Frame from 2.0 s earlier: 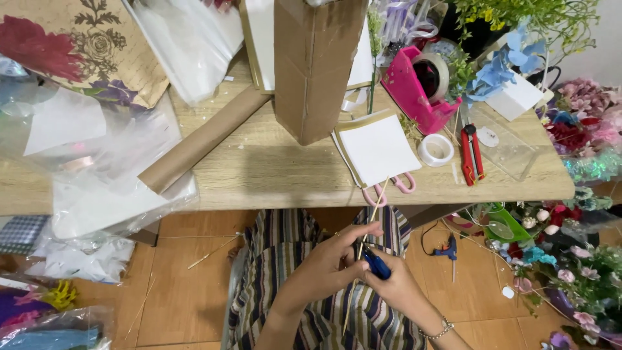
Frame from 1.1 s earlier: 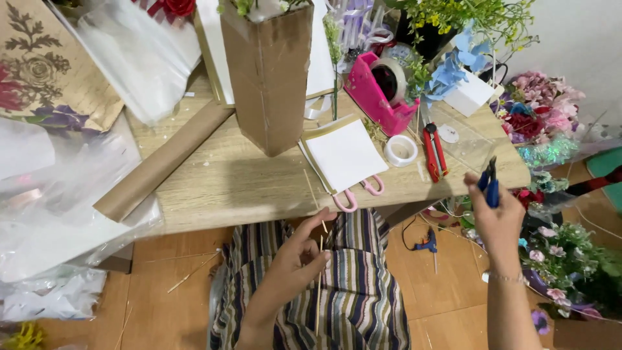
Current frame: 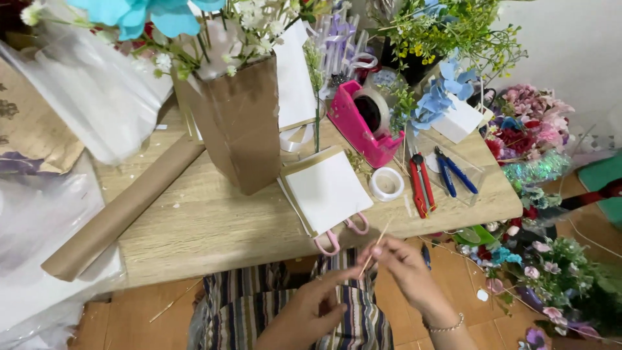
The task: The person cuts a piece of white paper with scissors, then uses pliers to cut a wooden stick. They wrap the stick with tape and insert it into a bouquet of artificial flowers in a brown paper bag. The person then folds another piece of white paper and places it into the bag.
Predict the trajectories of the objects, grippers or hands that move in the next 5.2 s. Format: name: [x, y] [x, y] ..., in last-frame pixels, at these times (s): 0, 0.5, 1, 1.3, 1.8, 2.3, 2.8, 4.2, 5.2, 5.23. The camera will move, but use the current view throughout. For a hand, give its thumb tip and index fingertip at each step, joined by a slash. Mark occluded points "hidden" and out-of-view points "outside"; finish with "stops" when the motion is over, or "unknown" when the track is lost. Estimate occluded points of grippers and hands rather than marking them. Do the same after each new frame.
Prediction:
thin wooden stick: [371, 255] [305, 264] [352, 257] hidden hidden hidden hidden hidden hidden hidden
white paper square with gold edge: [327, 190] [327, 190] [327, 190] [325, 187] [325, 197] [331, 211] [314, 271] [320, 263] [323, 270] [323, 269]
white paper square with gold edge: hidden hidden hidden hidden hidden [314, 189] [317, 216] stops
left hand: [346, 306]/[363, 269] [311, 268]/[287, 229] [345, 292]/[280, 233] [289, 272]/[258, 234] [277, 278]/[255, 240] [289, 282]/[271, 240] [316, 313]/[313, 261] [313, 295]/[306, 266] [317, 301]/[315, 282] [317, 301]/[316, 282]
right hand: [371, 252]/[362, 260] [429, 183]/[435, 171] [355, 250]/[349, 255] [323, 229]/[324, 213] [331, 233]/[335, 237] [335, 220]/[339, 217] [334, 283]/[339, 275] [333, 278]/[337, 276] [334, 291]/[334, 274] [333, 291]/[335, 277]

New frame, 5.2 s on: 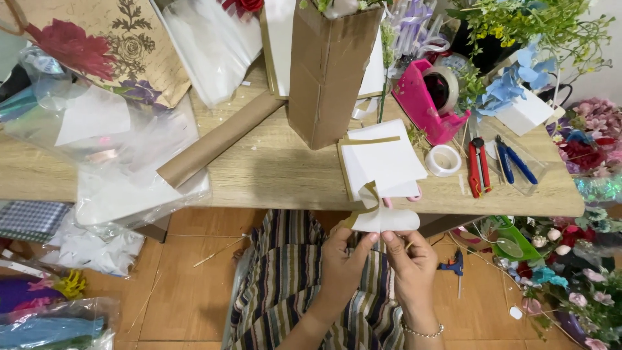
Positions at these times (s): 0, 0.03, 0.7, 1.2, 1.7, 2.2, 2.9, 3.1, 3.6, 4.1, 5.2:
thin wooden stick: hidden hidden [384, 272] hidden hidden hidden [379, 240] [377, 239] [380, 262] [375, 249] [449, 237]
white paper square with gold edge: [379, 216] [379, 215] [374, 210] [350, 203] [353, 206] [360, 209] [347, 208] [347, 208] [358, 198] [356, 200] [368, 215]
left hand: [374, 234]/[373, 220] [375, 234]/[374, 221] [379, 238]/[376, 239] [367, 230]/[362, 232] [368, 232]/[365, 224] [374, 237]/[377, 222] [364, 233]/[366, 223] [364, 234]/[365, 223] [368, 229]/[370, 235] [369, 225]/[371, 213] [380, 290]/[377, 263]
right hand: [387, 235]/[387, 223] [387, 235]/[388, 225] [386, 238]/[387, 236] [371, 243]/[372, 225] [374, 238]/[374, 234] [380, 237]/[378, 237] [382, 246]/[378, 236] [380, 246]/[374, 235] [374, 246]/[372, 240] [371, 236]/[369, 226] [397, 228]/[395, 223]

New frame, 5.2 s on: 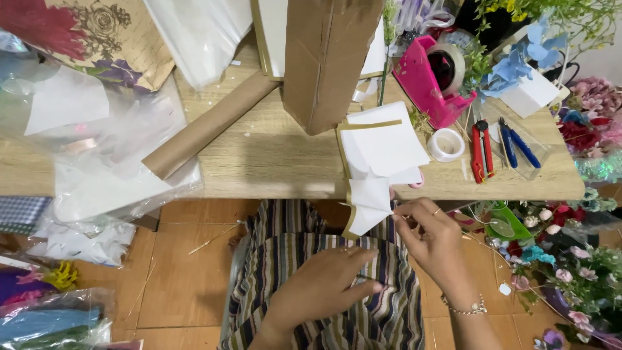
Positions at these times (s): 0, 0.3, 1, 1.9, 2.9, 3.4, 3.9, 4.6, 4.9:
thin wooden stick: [452, 227] [448, 227] [448, 224] [359, 166] [369, 176] [378, 177] [382, 179] [377, 177] [374, 176]
white paper square with gold edge: [367, 205] [346, 210] [378, 243] [334, 223] [340, 233] [350, 234] [353, 236] [348, 236] [346, 236]
left hand: [382, 284]/[377, 254] [389, 264]/[388, 221] [388, 246]/[381, 244] [340, 203]/[342, 213] [351, 211]/[352, 221] [358, 212]/[359, 224] [361, 215]/[363, 227] [358, 214]/[358, 222] [355, 214]/[355, 222]
right hand: [398, 218]/[395, 213] [386, 242]/[386, 236] [393, 245]/[393, 240] [478, 89]/[472, 92] [473, 97]/[477, 97] [477, 127]/[480, 124] [475, 133]/[478, 130] [465, 112]/[467, 114] [464, 112]/[468, 115]

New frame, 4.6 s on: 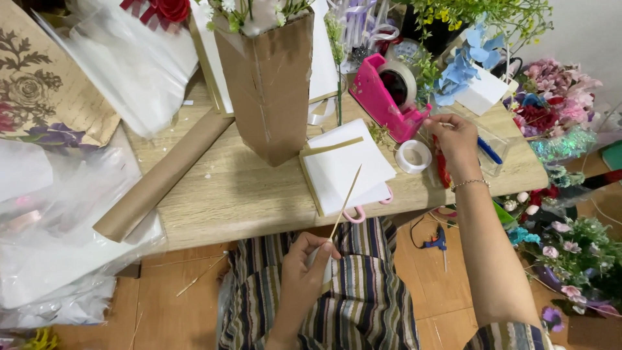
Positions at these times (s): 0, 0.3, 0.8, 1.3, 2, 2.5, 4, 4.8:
thin wooden stick: [345, 202] [342, 203] [341, 212] [338, 212] [366, 235] [359, 221] [372, 251] [406, 270]
white paper square with gold edge: [325, 268] [322, 270] [322, 284] [320, 283] [334, 304] [331, 295] [311, 292] [340, 327]
left hand: [331, 244]/[333, 252] [328, 246]/[330, 253] [326, 255]/[329, 264] [325, 253]/[327, 262] [344, 276]/[348, 279] [349, 284]/[347, 276] [330, 285]/[333, 289] [360, 302]/[362, 306]
right hand: [425, 121]/[427, 123] [424, 120]/[428, 123] [429, 123]/[441, 126] [437, 140]/[440, 141] [345, 280]/[354, 286] [347, 267]/[355, 274] [344, 282]/[339, 278] [373, 300]/[365, 294]

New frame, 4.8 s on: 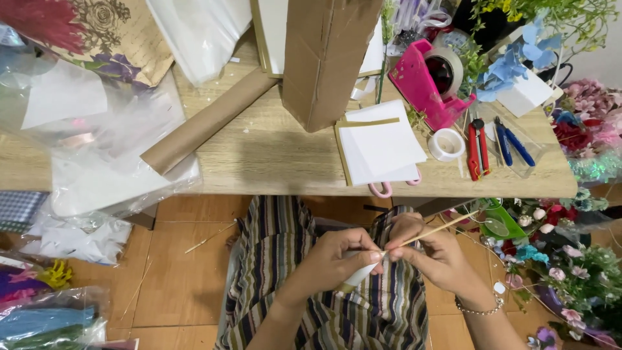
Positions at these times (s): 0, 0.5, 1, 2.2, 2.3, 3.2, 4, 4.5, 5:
thin wooden stick: [431, 231] [421, 228] [429, 240] [445, 235] [444, 235] [434, 227] [412, 221] [414, 226] [417, 231]
white paper square with gold edge: [359, 274] [355, 273] [354, 288] [372, 298] [372, 299] [367, 281] [367, 254] hidden hidden
left hand: [381, 254]/[381, 261] [378, 251]/[375, 260] [378, 272]/[383, 277] [392, 269]/[400, 286] [393, 269]/[399, 287] [383, 255]/[388, 267] [382, 252]/[368, 242] [371, 246]/[368, 255] [371, 248]/[367, 254]
right hand: [395, 254]/[388, 248] [387, 257]/[378, 240] [393, 262]/[379, 266] [405, 266]/[394, 264] [402, 266]/[393, 264] [397, 257]/[387, 246] [377, 249]/[373, 248] [386, 248]/[374, 237] [381, 251]/[376, 246]

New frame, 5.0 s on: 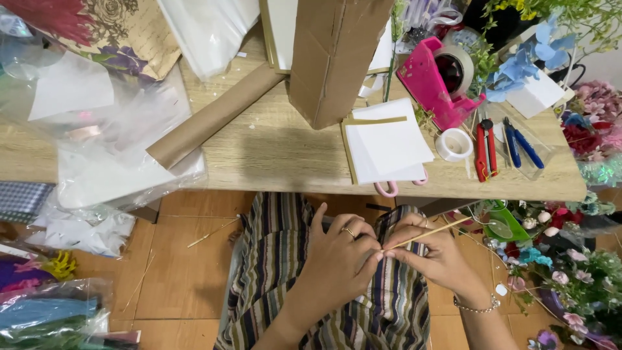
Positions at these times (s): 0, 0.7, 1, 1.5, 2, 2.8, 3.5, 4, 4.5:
thin wooden stick: [426, 234] [421, 236] [423, 241] [421, 230] [418, 233] [414, 226] [413, 234] stops
left hand: [378, 251]/[374, 256] [386, 254]/[372, 243] [378, 245]/[370, 246] [380, 243]/[371, 251] [371, 245]/[370, 246] [373, 241]/[367, 246] [383, 250]/[366, 241] [376, 244]/[370, 251] [375, 248]/[375, 255]
right hand: [389, 253]/[383, 249] [381, 252]/[375, 249] [382, 251]/[379, 247] [390, 244]/[379, 237] [386, 241]/[375, 236] [384, 242]/[376, 225] [382, 251]/[373, 243] [381, 249]/[375, 242] [380, 250]/[381, 241]

